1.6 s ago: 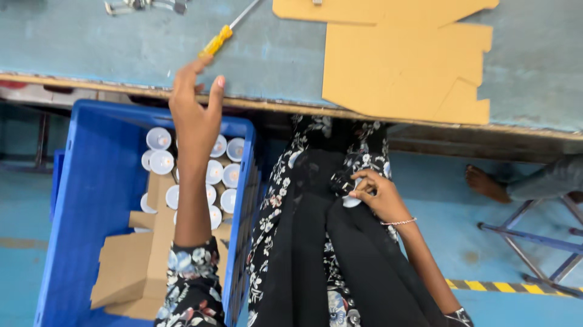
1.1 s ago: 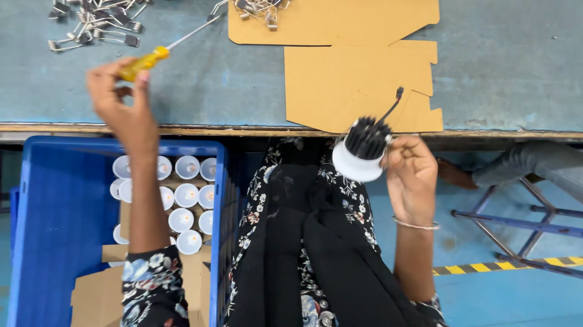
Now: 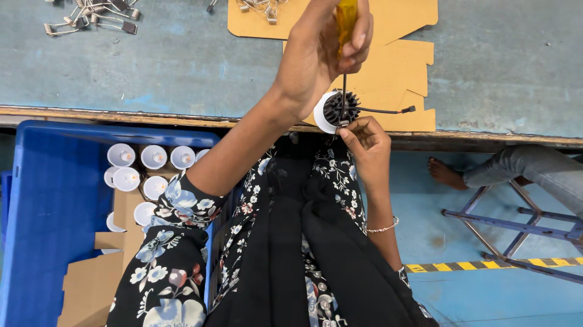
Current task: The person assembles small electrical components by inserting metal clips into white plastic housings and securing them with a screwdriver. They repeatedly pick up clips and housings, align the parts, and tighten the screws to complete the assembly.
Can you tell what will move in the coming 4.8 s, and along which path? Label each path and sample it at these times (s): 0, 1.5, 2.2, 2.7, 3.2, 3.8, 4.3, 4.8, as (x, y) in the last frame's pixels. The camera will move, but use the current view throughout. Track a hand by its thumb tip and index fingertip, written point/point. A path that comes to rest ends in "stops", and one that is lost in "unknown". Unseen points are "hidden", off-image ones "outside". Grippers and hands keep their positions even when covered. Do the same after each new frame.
yellow-handled screwdriver: (345, 55) (368, 66) (347, 56) (365, 60) (362, 55) (335, 59) (341, 49) (345, 50)
left hand: outside/(347, 50) outside/(376, 66) outside/(337, 36) outside/(357, 61) outside/(356, 46) outside/(317, 29) outside/(337, 29) outside/(352, 28)
right hand: (341, 129)/(347, 129) (339, 130)/(344, 130) (347, 125)/(347, 129) (344, 128)/(346, 131) (343, 125)/(345, 129) (350, 118)/(350, 124) (344, 118)/(345, 121) (348, 113)/(348, 117)

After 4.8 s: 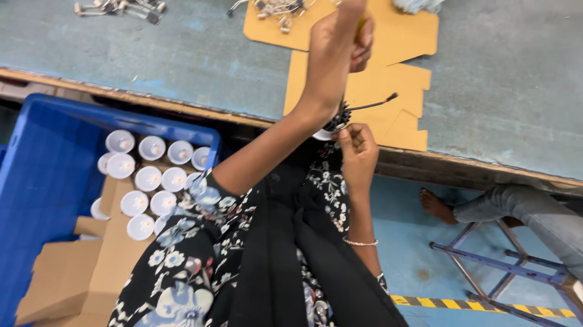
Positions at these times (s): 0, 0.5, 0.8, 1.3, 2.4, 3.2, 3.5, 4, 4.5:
yellow-handled screwdriver: (350, 65) (341, 54) (342, 62) (344, 66) (342, 63) (339, 67) (342, 65) (342, 61) (345, 66)
left hand: (349, 3)/(358, 48) outside/(338, 40) outside/(339, 51) (338, 2)/(342, 58) outside/(335, 37) (317, 9)/(336, 56) outside/(337, 56) outside/(332, 48) outside/(336, 54)

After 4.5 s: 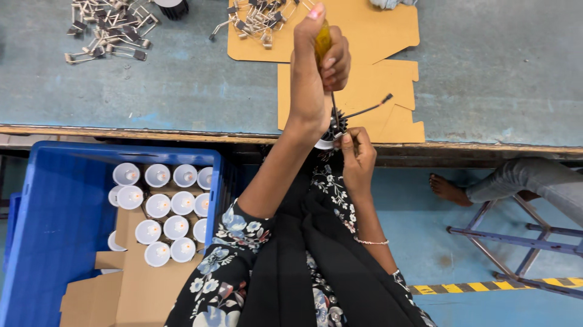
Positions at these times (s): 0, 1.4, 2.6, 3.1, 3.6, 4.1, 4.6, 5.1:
yellow-handled screwdriver: (330, 77) (336, 78) (316, 66) (245, 153) (233, 221) (98, 317) outside (82, 266)
white lamp housing with black heat sink: (332, 129) (324, 132) (323, 126) (334, 135) (268, 194) (118, 296) (102, 326) (103, 258)
left hand: (309, 14)/(319, 67) (321, 19)/(338, 74) (279, 7)/(302, 51) (268, 161)/(272, 157) (253, 215)/(245, 211) (112, 300)/(116, 310) outside (91, 256)/(82, 266)
right hand: (346, 133)/(343, 140) (342, 134)/(339, 141) (321, 140)/(343, 130) (338, 143)/(338, 130) (282, 185)/(266, 195) (305, 175)/(298, 178) (307, 177)/(299, 178) (309, 190)/(305, 187)

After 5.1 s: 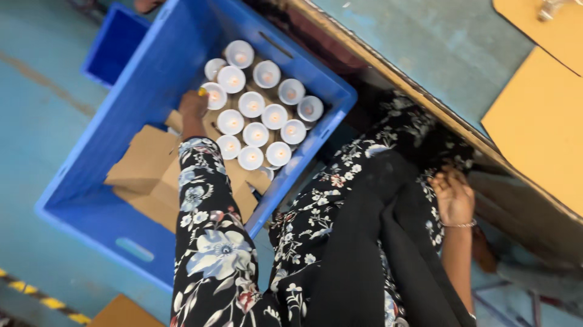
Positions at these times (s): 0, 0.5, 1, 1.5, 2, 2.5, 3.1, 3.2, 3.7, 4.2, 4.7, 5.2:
yellow-handled screwdriver: (201, 93) (192, 84) (478, 199) outside outside outside outside outside outside outside stops
white lamp housing with black heat sink: (212, 95) (230, 103) stops
left hand: (214, 89)/(200, 92) (206, 76)/(194, 88) (477, 189)/(460, 189) outside unknown
right hand: (451, 176)/(448, 169) (440, 171)/(434, 165) (411, 194)/(403, 184) outside outside outside outside outside outside outside outside (554, 291)/(557, 283)

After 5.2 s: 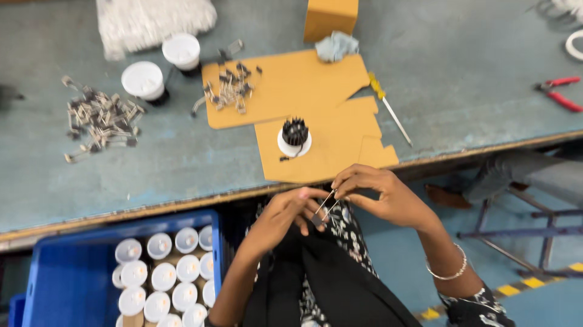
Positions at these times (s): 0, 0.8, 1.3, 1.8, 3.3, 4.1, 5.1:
white lamp housing with black heat sink: (294, 137) (294, 137) (294, 137) (294, 137) (298, 129) (290, 213) (301, 221)
metal spring clip: (325, 207) (316, 177) (306, 195) (310, 193) (339, 183) (321, 196) (303, 239)
left hand: (305, 193)/(322, 196) (310, 187)/(307, 176) (310, 196)/(303, 192) (314, 197)/(308, 195) (311, 121)/(288, 106) (292, 223)/(286, 203) (295, 231)/(300, 216)
right hand: (347, 198)/(340, 193) (326, 177)/(319, 178) (319, 196)/(309, 198) (321, 190)/(317, 191) (343, 191)/(336, 182) (322, 205)/(313, 206) (303, 234)/(296, 240)

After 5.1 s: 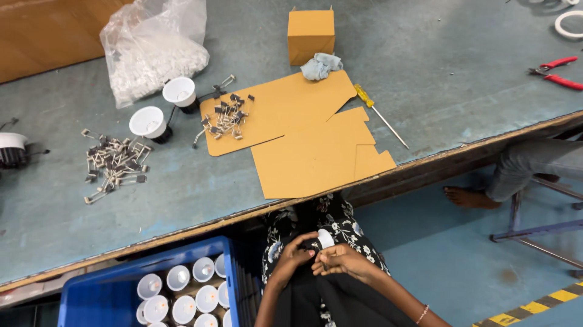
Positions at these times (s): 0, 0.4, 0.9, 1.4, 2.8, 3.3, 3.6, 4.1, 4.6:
white lamp housing with black heat sink: (318, 243) (324, 243) (319, 248) (321, 247) (320, 251) (320, 259) (320, 258) (324, 261) (326, 259)
left hand: (313, 253)/(317, 238) (315, 248)/(320, 237) (306, 243)/(317, 240) (309, 242)/(318, 242) (314, 253)/(313, 247) (316, 260)/(313, 255) (315, 258)/(312, 254) (316, 260)/(313, 258) (316, 257)/(317, 255)
right hand: (322, 256)/(316, 263) (331, 256)/(325, 263) (326, 259)/(321, 266) (325, 261)/(320, 268) (322, 253)/(315, 246) (320, 257)/(313, 251) (318, 254)/(311, 248) (320, 255)/(314, 252) (320, 252)/(319, 251)

